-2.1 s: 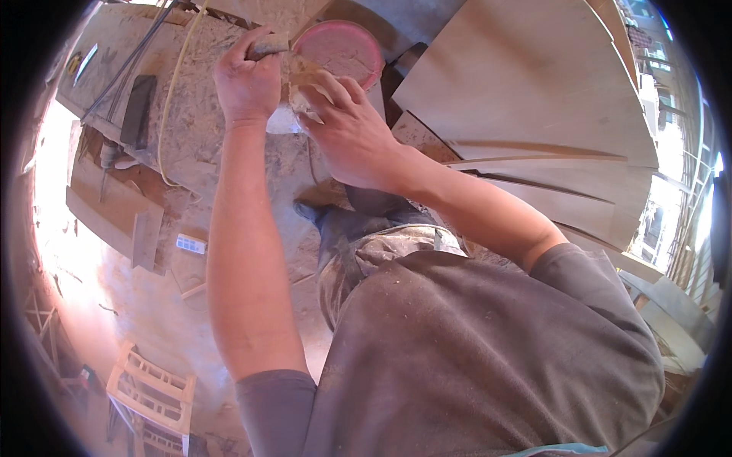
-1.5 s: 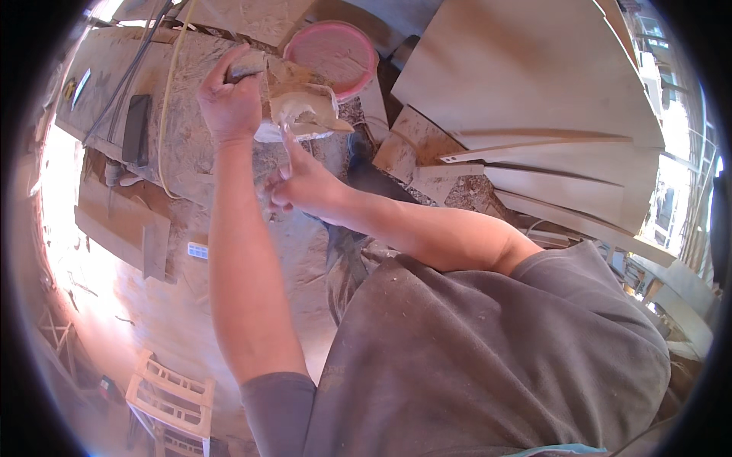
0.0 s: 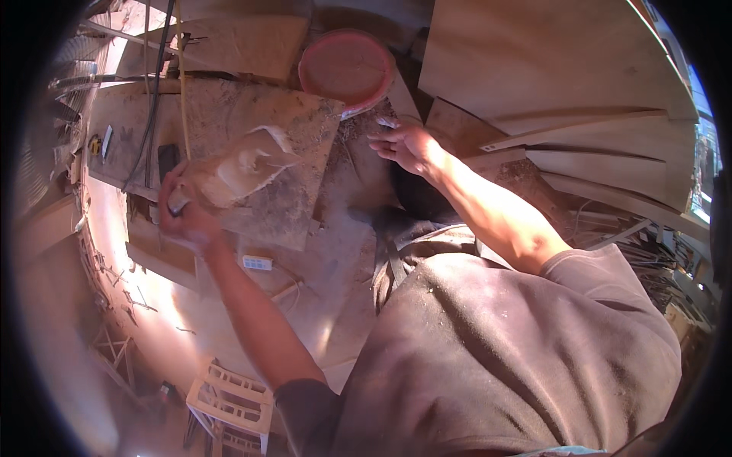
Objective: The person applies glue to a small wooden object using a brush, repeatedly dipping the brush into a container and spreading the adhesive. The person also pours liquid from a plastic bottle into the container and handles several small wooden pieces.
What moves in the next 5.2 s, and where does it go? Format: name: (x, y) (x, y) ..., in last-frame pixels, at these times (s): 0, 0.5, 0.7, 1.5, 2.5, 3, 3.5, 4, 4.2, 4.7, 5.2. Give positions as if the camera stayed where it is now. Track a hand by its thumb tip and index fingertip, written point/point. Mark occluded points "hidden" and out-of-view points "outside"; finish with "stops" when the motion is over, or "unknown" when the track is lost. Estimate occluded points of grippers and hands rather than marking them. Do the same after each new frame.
cut-open plastic glue container: (240, 167) (234, 173) (233, 172) (243, 320) (237, 246) (228, 206) (228, 181) (232, 206) stops
wooden-handled glue brush: (274, 160) (263, 161) (262, 156) hidden hidden hidden hidden (255, 185) stops
small wooden piece: hidden (331, 157) (335, 159) (247, 193) (472, 67) hidden hidden hidden hidden hidden hidden
left hand: (179, 180)/(174, 170) (181, 186)/(177, 182) (179, 194)/(174, 192) (221, 361)/(221, 357) (214, 253)/(199, 251) (198, 159)/(174, 164) (198, 220)/(168, 232) (237, 244)/(217, 257) (236, 265)/(229, 265) (199, 224)/(194, 228) (197, 219)/(201, 219)
right hand: (380, 132)/(376, 120) (321, 136)/(309, 131) (323, 138)/(310, 132) (255, 198)/(253, 192) (452, 80)/(452, 61) unknown

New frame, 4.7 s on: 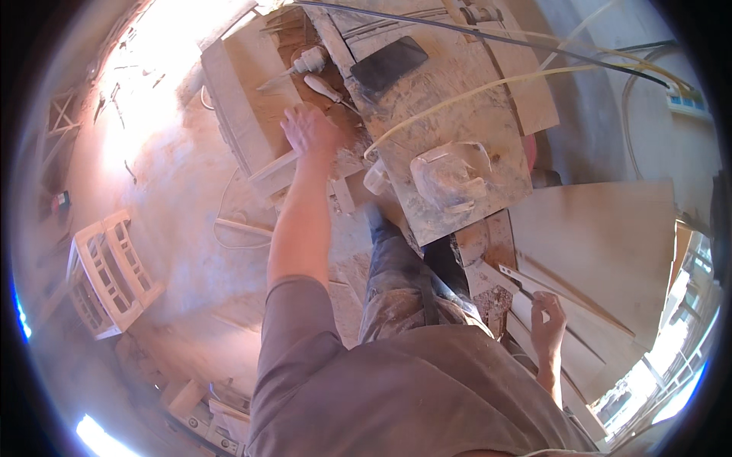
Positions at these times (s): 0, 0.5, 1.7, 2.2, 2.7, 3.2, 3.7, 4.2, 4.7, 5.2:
round sanding disc: hidden hidden (282, 50) (334, 167) (432, 276) (500, 229) (481, 198) (470, 186) (511, 190) (501, 179)
left hand: (328, 120)/(314, 115) (324, 112)/(321, 115) (265, 47)/(249, 44) (316, 188)/(324, 181) (438, 304)/(447, 301) (431, 308)/(436, 302) (403, 330)/(403, 324) (405, 328)/(404, 322) (418, 334)/(417, 326) (413, 335)/(412, 327)
right hand: (539, 308)/(538, 295) (523, 311)/(522, 296) (498, 314)/(497, 304) (419, 248)/(400, 238) (438, 277)/(420, 264) (502, 237)/(500, 220) (478, 214)/(474, 200) (474, 195)/(470, 184) (502, 200)/(501, 191) (492, 193)/(487, 184)

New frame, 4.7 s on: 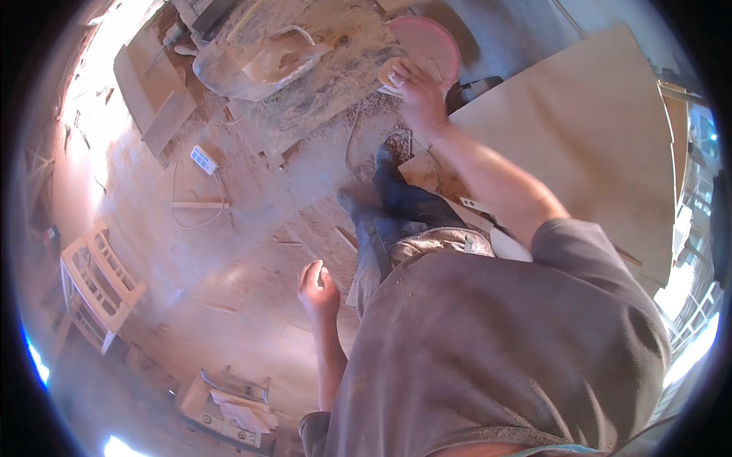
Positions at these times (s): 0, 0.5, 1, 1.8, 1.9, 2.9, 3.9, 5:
cut-open plastic glue container: (257, 63) (257, 63) (257, 63) (257, 63) (257, 63) (280, 72) (281, 74) (285, 76)
wooden-handled glue brush: (307, 55) (307, 55) (307, 55) (307, 55) (307, 55) (313, 87) (310, 86) (314, 96)
round sanding disc: (395, 75) (372, 63) (381, 81) (339, 113) (340, 111) (326, 59) (348, 73) (354, 65)
left hand: (322, 270)/(320, 261) (311, 271)/(308, 262) (316, 263)/(311, 251) (217, 159)/(170, 156) (213, 137)/(164, 135) (232, 56)/(232, 44) (217, 65)/(220, 49) (236, 53)/(238, 35)
right hand: (387, 90)/(380, 79) (365, 81)/(353, 73) (379, 100)/(370, 88) (349, 120)/(337, 111) (351, 117)/(338, 108) (328, 67)/(322, 59) (354, 72)/(341, 62) (357, 76)/(344, 61)

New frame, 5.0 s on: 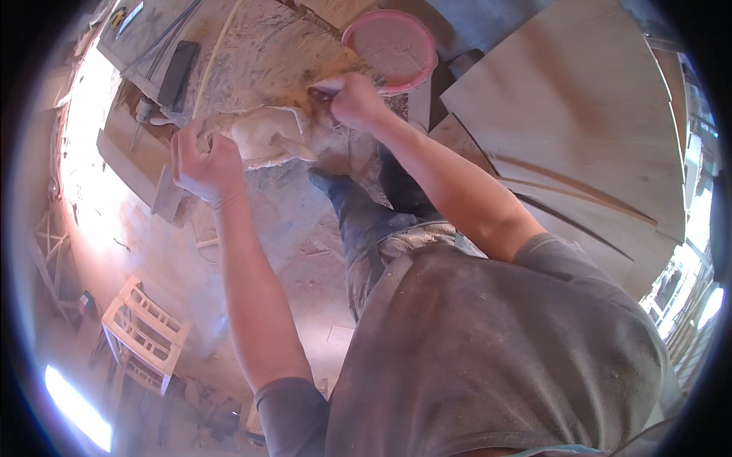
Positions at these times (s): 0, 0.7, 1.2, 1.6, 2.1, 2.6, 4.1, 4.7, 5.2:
round sanding disc: (324, 97) (324, 122) (326, 126) (319, 117) (309, 105) (325, 87) (340, 80) (364, 125) (384, 143)
left hand: (206, 134)/(201, 117) (214, 128)/(209, 113) (217, 128)/(210, 113) (217, 125)/(209, 111) (218, 127)/(210, 111) (213, 132)/(206, 115) (367, 137)/(346, 125) (359, 147)/(363, 108) (373, 171)/(389, 141)
right hand: (330, 107)/(313, 96) (327, 128)/(315, 120) (330, 129)/(315, 119) (317, 120)/(311, 117) (313, 104)/(308, 104) (335, 82)/(326, 64) (359, 79)/(363, 81) (395, 148)/(396, 142) (415, 180)/(382, 176)

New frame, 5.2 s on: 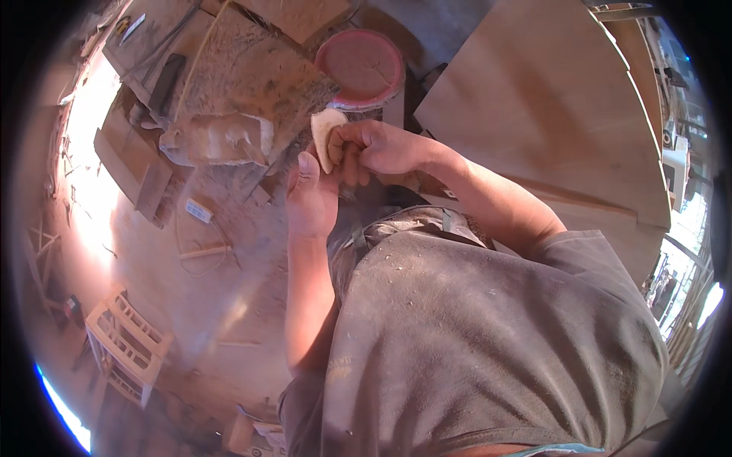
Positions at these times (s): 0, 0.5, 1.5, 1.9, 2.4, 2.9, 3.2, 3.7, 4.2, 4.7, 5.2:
round sanding disc: (327, 135) (377, 111) (381, 93) (375, 80) (342, 91) (294, 96) (332, 129) hidden hidden hidden hidden
left hand: (311, 156)/(333, 134) (363, 107)/(374, 102) (361, 88)/(381, 95) (363, 64)/(382, 61) (332, 92)/(348, 86) (282, 98)/(298, 88) (330, 132)/(333, 126) (304, 233)/(297, 225) (244, 291)/(254, 291) (262, 337)/(263, 338) (252, 313)/(250, 311)
right hand: (359, 171)/(328, 168) (361, 162)/(355, 146) (359, 141)/(364, 114) (377, 130)/(378, 113) (366, 158)/(344, 114) (348, 181)/(309, 126) (375, 189)/(338, 151) (325, 222)/(306, 214) (270, 219)/(271, 209) (287, 164)/(288, 163) (286, 170)/(292, 167)

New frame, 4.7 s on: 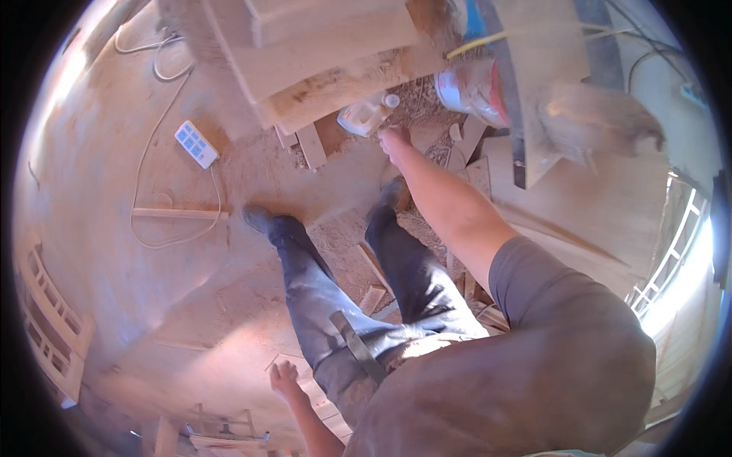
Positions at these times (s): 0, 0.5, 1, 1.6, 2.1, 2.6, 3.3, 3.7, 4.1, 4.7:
plastic jug with a red and yellow label: (365, 117) (375, 128) (516, 268) (606, 254) (614, 237) (636, 223) (640, 208) stops
small jug cap: (391, 101) (399, 117) (524, 252) hidden hidden hidden hidden hidden hidden hidden
left hand: (282, 361)/(273, 359) (298, 334)/(285, 328) (493, 272)/(508, 255) (585, 239)/(574, 209) (344, 332)/(328, 323) (301, 335)/(311, 341) (327, 328)/(336, 332) (332, 329)/(341, 334) (335, 331)/(343, 332) (339, 336)/(348, 336)
right hand: (382, 132)/(382, 131) (376, 138)/(378, 137) (497, 274)/(497, 263) (589, 254)/(596, 236) (607, 213)/(600, 193) (628, 191)/(617, 173) (632, 173)/(615, 153) (635, 172)/(617, 152) stops

